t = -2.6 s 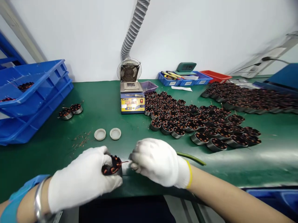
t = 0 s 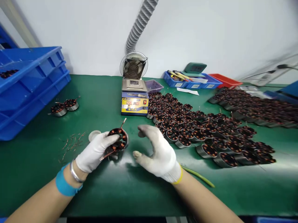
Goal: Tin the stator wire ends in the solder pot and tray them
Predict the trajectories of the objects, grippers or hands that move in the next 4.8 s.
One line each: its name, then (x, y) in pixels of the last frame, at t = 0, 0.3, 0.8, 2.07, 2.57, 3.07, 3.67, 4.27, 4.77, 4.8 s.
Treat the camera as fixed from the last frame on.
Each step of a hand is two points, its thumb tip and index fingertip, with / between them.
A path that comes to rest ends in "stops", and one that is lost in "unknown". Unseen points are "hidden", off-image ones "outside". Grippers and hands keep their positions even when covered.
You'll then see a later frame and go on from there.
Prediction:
copper-wound motor stator: (117, 141) (119, 138) (116, 136) (111, 133) (104, 141) (113, 136) (106, 146) (101, 148) (102, 145) (100, 145)
left hand: (123, 136)/(125, 139) (123, 133)/(124, 136) (120, 134)/(120, 133) (98, 121)/(106, 128) (89, 116)/(99, 129) (95, 120)/(102, 127) (109, 136)/(110, 131) (104, 133)/(113, 139) (99, 129)/(111, 129) (99, 127)/(110, 130)
right hand: (133, 154)/(135, 130) (132, 153)/(127, 148) (133, 146)/(132, 142) (128, 130)/(122, 132) (103, 133)/(97, 138) unknown

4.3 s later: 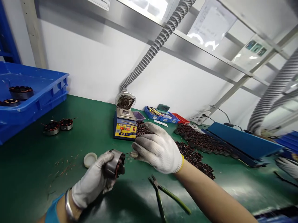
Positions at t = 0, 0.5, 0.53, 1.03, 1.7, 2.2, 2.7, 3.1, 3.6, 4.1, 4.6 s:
copper-wound motor stator: (115, 164) (113, 162) (112, 161) (109, 151) (101, 150) (101, 149) (100, 150) (98, 151) (117, 168) (104, 165) (102, 153)
left hand: (116, 151)/(117, 158) (107, 149)/(116, 149) (107, 147)/(115, 150) (102, 142)/(112, 153) (96, 139)/(105, 150) (95, 139)/(99, 148) unknown
right hand: (137, 149)/(133, 146) (138, 150)/(136, 149) (138, 150)/(136, 149) (129, 155)/(130, 153) (121, 164)/(120, 151) (121, 162)/(121, 157) (140, 147)/(139, 150) (117, 153)/(116, 151) (120, 150)/(118, 151) (122, 147)/(120, 150) (148, 132)/(145, 132)

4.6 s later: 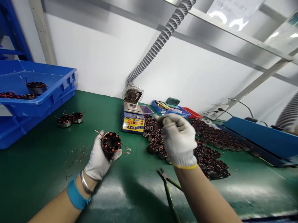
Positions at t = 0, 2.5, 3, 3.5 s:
copper-wound motor stator: (111, 144) (131, 145) (130, 150) (121, 145)
left hand: (104, 134)/(114, 136) (119, 134)/(131, 152) (117, 135)/(141, 149) (115, 137)/(123, 141)

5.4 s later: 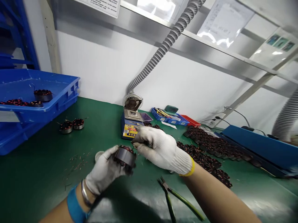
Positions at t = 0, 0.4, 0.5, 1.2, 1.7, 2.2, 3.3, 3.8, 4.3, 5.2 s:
copper-wound motor stator: (125, 157) (131, 163) (129, 160) (126, 152) (124, 159) (117, 156) (129, 178) (125, 164) (133, 173) (132, 167)
left hand: (117, 146)/(127, 150) (119, 143)/(129, 152) (124, 147)/(136, 154) (115, 142)/(124, 145) (119, 146)/(132, 152) (111, 144)/(120, 150) (128, 162)/(131, 168) (115, 154)/(125, 153) (134, 164)/(131, 156) (131, 157)/(128, 160)
right hand: (138, 145)/(134, 145) (135, 144)/(132, 146) (138, 142)/(135, 144) (138, 138)/(134, 138) (133, 142)/(131, 142) (137, 159)/(135, 141) (147, 151)/(142, 150) (123, 184)/(125, 150) (129, 187)/(126, 161) (132, 178)/(130, 160)

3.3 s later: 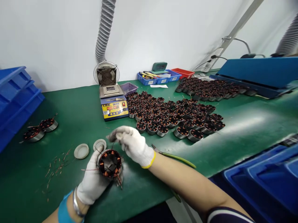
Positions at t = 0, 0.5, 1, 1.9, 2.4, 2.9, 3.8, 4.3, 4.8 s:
copper-wound motor stator: (110, 164) (103, 151) (108, 161) (111, 152) (114, 146) (116, 144) (103, 139) (102, 139) (107, 106)
left hand: (106, 148)/(110, 153) (92, 145)/(101, 140) (103, 153)/(103, 144) (104, 144)/(103, 148) (98, 147)/(96, 155) (65, 132)/(71, 132) (75, 133)/(78, 133) (62, 133)/(66, 129) (97, 148)/(99, 149)
right hand: (119, 131)/(116, 131) (100, 175)/(99, 138) (108, 175)/(103, 149) (113, 162)/(110, 145) (115, 157)/(111, 138) (117, 156)/(113, 134) (103, 149)/(103, 133) (101, 137)/(100, 132) (107, 106)/(102, 98)

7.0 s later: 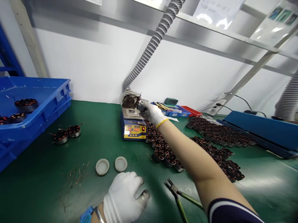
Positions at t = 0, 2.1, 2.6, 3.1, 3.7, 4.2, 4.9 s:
copper-wound motor stator: (142, 107) hidden (3, 105) (3, 105) hidden hidden hidden
copper-wound motor stator: (74, 131) (74, 131) (74, 131) (74, 131) (127, 162) (129, 187) (123, 184)

